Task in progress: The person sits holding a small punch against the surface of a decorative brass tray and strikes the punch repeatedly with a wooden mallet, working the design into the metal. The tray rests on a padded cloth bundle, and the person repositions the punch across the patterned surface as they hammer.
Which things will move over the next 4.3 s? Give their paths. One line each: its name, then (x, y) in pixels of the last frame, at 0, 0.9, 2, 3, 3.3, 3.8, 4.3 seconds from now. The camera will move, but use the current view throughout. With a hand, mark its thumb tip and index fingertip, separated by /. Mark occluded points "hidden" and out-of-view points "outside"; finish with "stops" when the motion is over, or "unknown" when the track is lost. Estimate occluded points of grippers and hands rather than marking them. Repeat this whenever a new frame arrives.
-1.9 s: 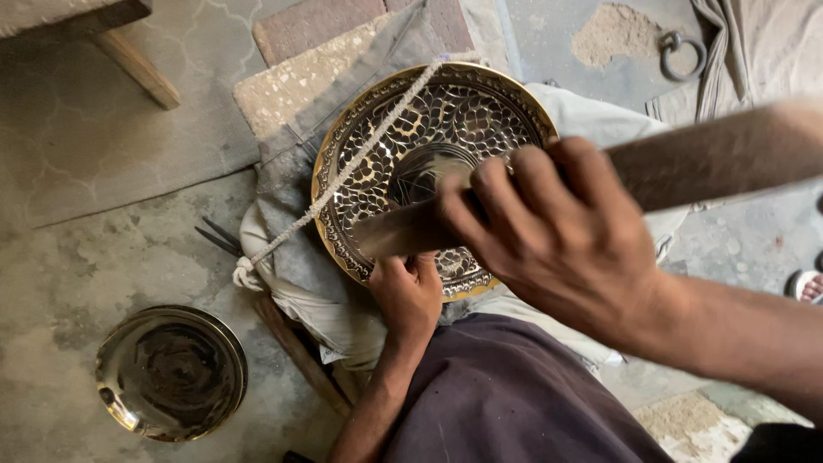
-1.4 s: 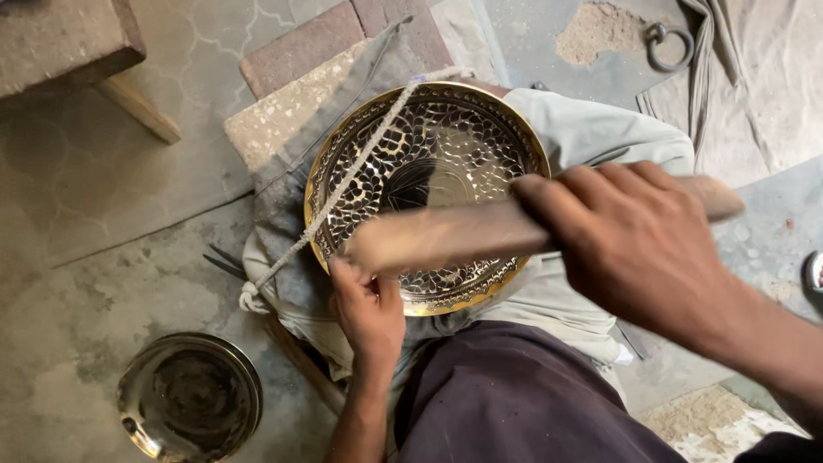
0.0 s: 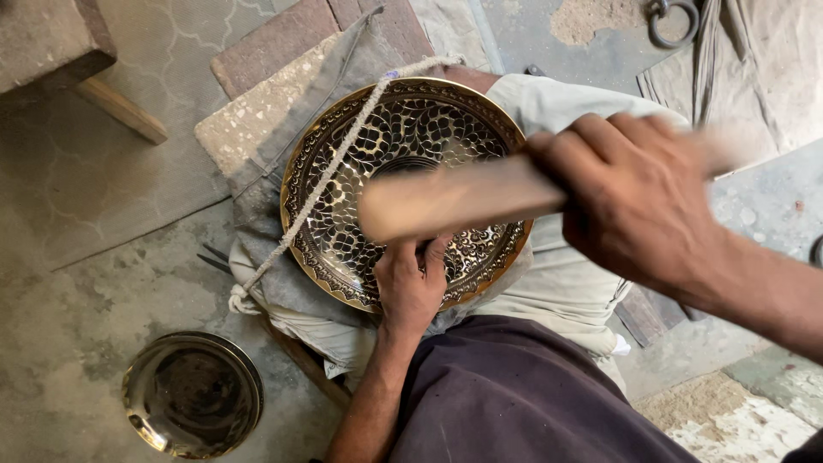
wooden mallet stick: (553, 180) (613, 187) (627, 172) (605, 176) (611, 167) (617, 189) (609, 201)
small metal punch: (422, 251) (421, 246) (449, 209) stops
left hand: (444, 235)/(433, 225) (445, 236)/(426, 220) (455, 222)/(450, 195) (452, 219)/(454, 194) (452, 223)/(453, 196) (443, 217)/(453, 200) (446, 218)/(458, 201)
right hand: (577, 182)/(540, 143) (565, 180)/(555, 152) (639, 176)/(625, 133) (616, 178)/(588, 140) (599, 187)/(599, 142) (625, 197)/(598, 154) (623, 211)/(595, 167)

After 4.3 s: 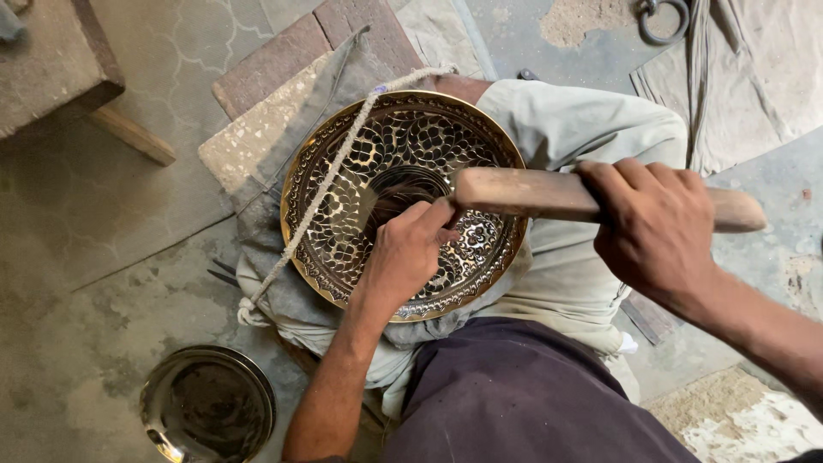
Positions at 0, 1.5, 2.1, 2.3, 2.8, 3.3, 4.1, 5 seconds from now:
wooden mallet stick: (607, 199) (600, 192) (609, 198) (593, 190) (568, 206) (576, 215) (579, 228) (576, 255)
small metal punch: (454, 213) (457, 217) (427, 234) (429, 243) (437, 233) (438, 234) (444, 234) (456, 234)
left hand: (446, 223)/(457, 206) (443, 229)/(462, 201) (438, 249)/(432, 216) (440, 257)/(430, 227) (444, 251)/(441, 213) (439, 250)/(440, 217) (436, 250)/(441, 224) (437, 250)/(454, 220)
right hand: (622, 208)/(590, 166) (617, 215)/(598, 166) (591, 229)/(610, 169) (601, 238)/(607, 157) (602, 229)/(568, 168) (605, 240)/(576, 178) (599, 250)/(581, 188) (599, 286)/(593, 219)

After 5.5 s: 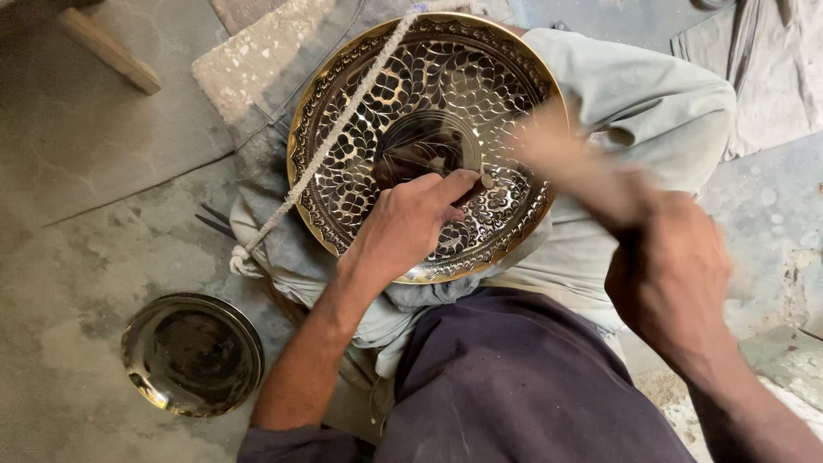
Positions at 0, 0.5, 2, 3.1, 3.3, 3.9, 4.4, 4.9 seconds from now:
wooden mallet stick: (615, 199) (602, 168) (621, 178) (613, 194) (627, 153) (618, 154) (524, 147) (588, 154)
small metal punch: (477, 188) (429, 202) (431, 207) (449, 202) (452, 187) (415, 217) (415, 217) (419, 223)
left hand: (442, 204)/(476, 178) (443, 214)/(429, 186) (442, 218)/(435, 192) (443, 216)/(446, 186) (446, 208)/(451, 174) (438, 223)/(416, 207) (439, 223)/(418, 218) (439, 223)/(421, 220)
right hand: (645, 242)/(642, 176) (636, 193)/(610, 125) (613, 182)/(571, 133) (631, 192)/(599, 140) (635, 191)/(635, 125) (622, 150)/(583, 114) (559, 171)/(530, 116) (570, 157)/(538, 123)

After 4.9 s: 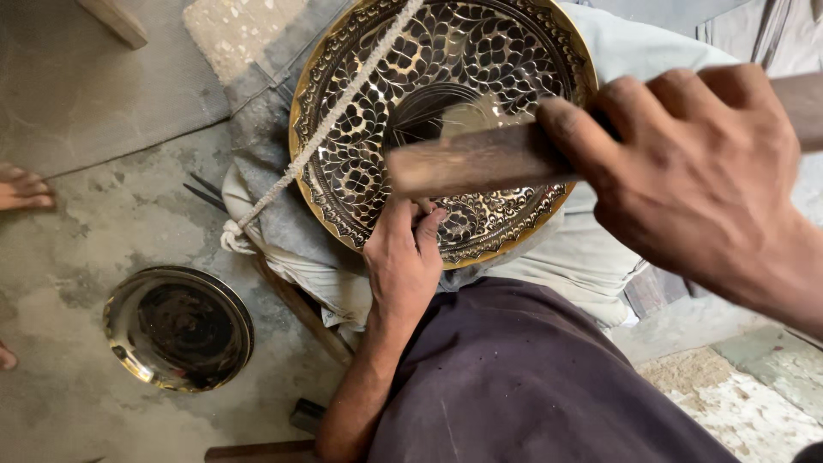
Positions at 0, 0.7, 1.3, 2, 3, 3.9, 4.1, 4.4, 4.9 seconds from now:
wooden mallet stick: (611, 141) (606, 145) (594, 159) (617, 151) (613, 148) (565, 128) (567, 122) (506, 142) (553, 140)
small metal punch: (423, 206) (424, 201) (427, 203) (442, 193) (395, 212) (417, 225) (416, 224) (412, 219) (413, 217)
left hand: (444, 206)/(425, 203) (442, 212)/(423, 200) (445, 210)/(425, 199) (448, 204)/(441, 177) (430, 216)/(409, 210) (442, 217)/(417, 225) stops
right hand: (591, 144)/(561, 105) (602, 154)/(554, 111) (622, 177)/(552, 103) (645, 157)/(583, 105) (633, 149)/(573, 102) (523, 128)/(468, 100) (519, 138)/(471, 97) (543, 170)/(485, 99) (546, 135)/(510, 98)

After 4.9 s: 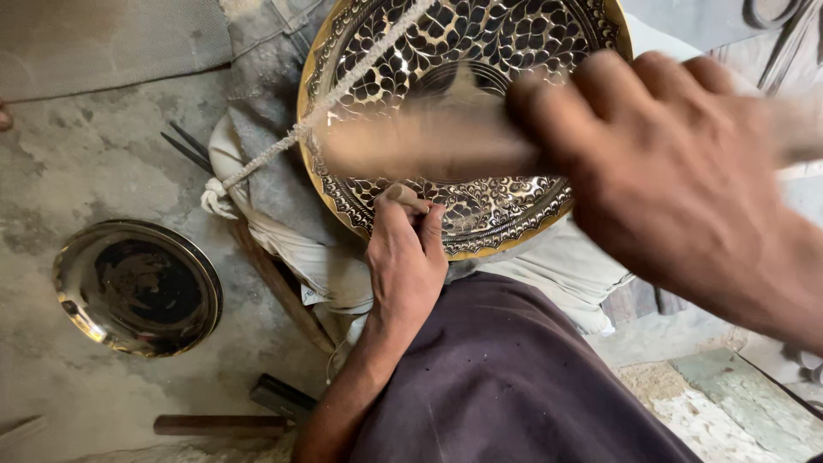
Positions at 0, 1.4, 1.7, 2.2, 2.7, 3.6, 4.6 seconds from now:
wooden mallet stick: (572, 139) (608, 158) (613, 166) (622, 101) (542, 106) (657, 185) (621, 152)
small metal punch: (409, 201) (422, 202) (413, 215) (430, 180) (411, 190) (434, 181) (441, 180)
left hand: (441, 206)/(417, 206) (444, 204)/(423, 196) (434, 206)/(410, 177) (448, 200)/(432, 166) (437, 201)/(413, 193) (450, 205)/(441, 166) (448, 205)/(441, 169)
right hand: (566, 133)/(535, 89) (612, 177)/(564, 113) (635, 184)/(582, 116) (623, 139)/(629, 55) (586, 144)/(550, 59) (661, 208)/(657, 122) (616, 207)/(629, 128)

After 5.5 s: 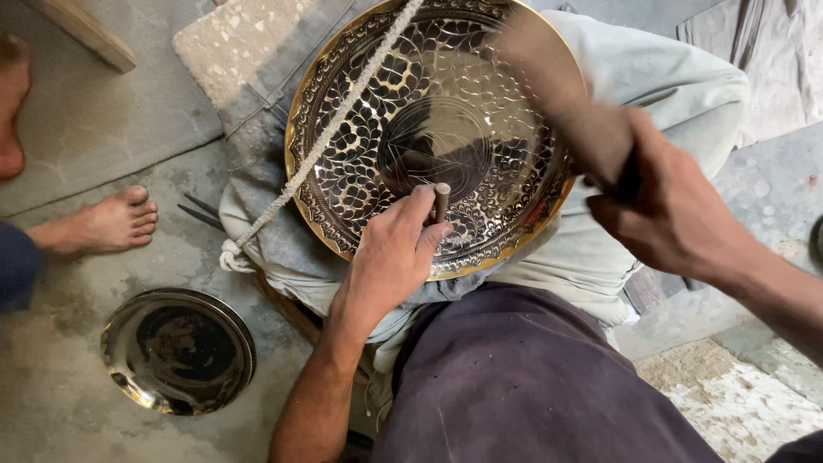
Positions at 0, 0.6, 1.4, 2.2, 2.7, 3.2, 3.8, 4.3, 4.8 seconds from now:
wooden mallet stick: (604, 148) (625, 170) (627, 187) (630, 167) (642, 213) (599, 233) (598, 236) (607, 245) (606, 255)
small metal punch: (441, 202) (443, 202) (442, 205) (420, 206) (464, 210) (464, 212) (469, 211) (471, 212) (480, 212)
left hand: (449, 226)/(437, 194) (451, 226)/(441, 190) (449, 223)/(439, 192) (440, 220)/(421, 202) (454, 233)/(463, 200) (445, 230)/(460, 205) (446, 232)/(462, 203) (450, 233)/(464, 205) (458, 235)/(472, 204)
right hand: (590, 200)/(600, 141) (630, 183)/(598, 134) (636, 196)/(598, 148) (645, 182)/(585, 126) (648, 223)/(624, 164) (607, 251)/(586, 198) (606, 279)/(605, 225) (600, 275)/(622, 201) (614, 280)/(615, 213)

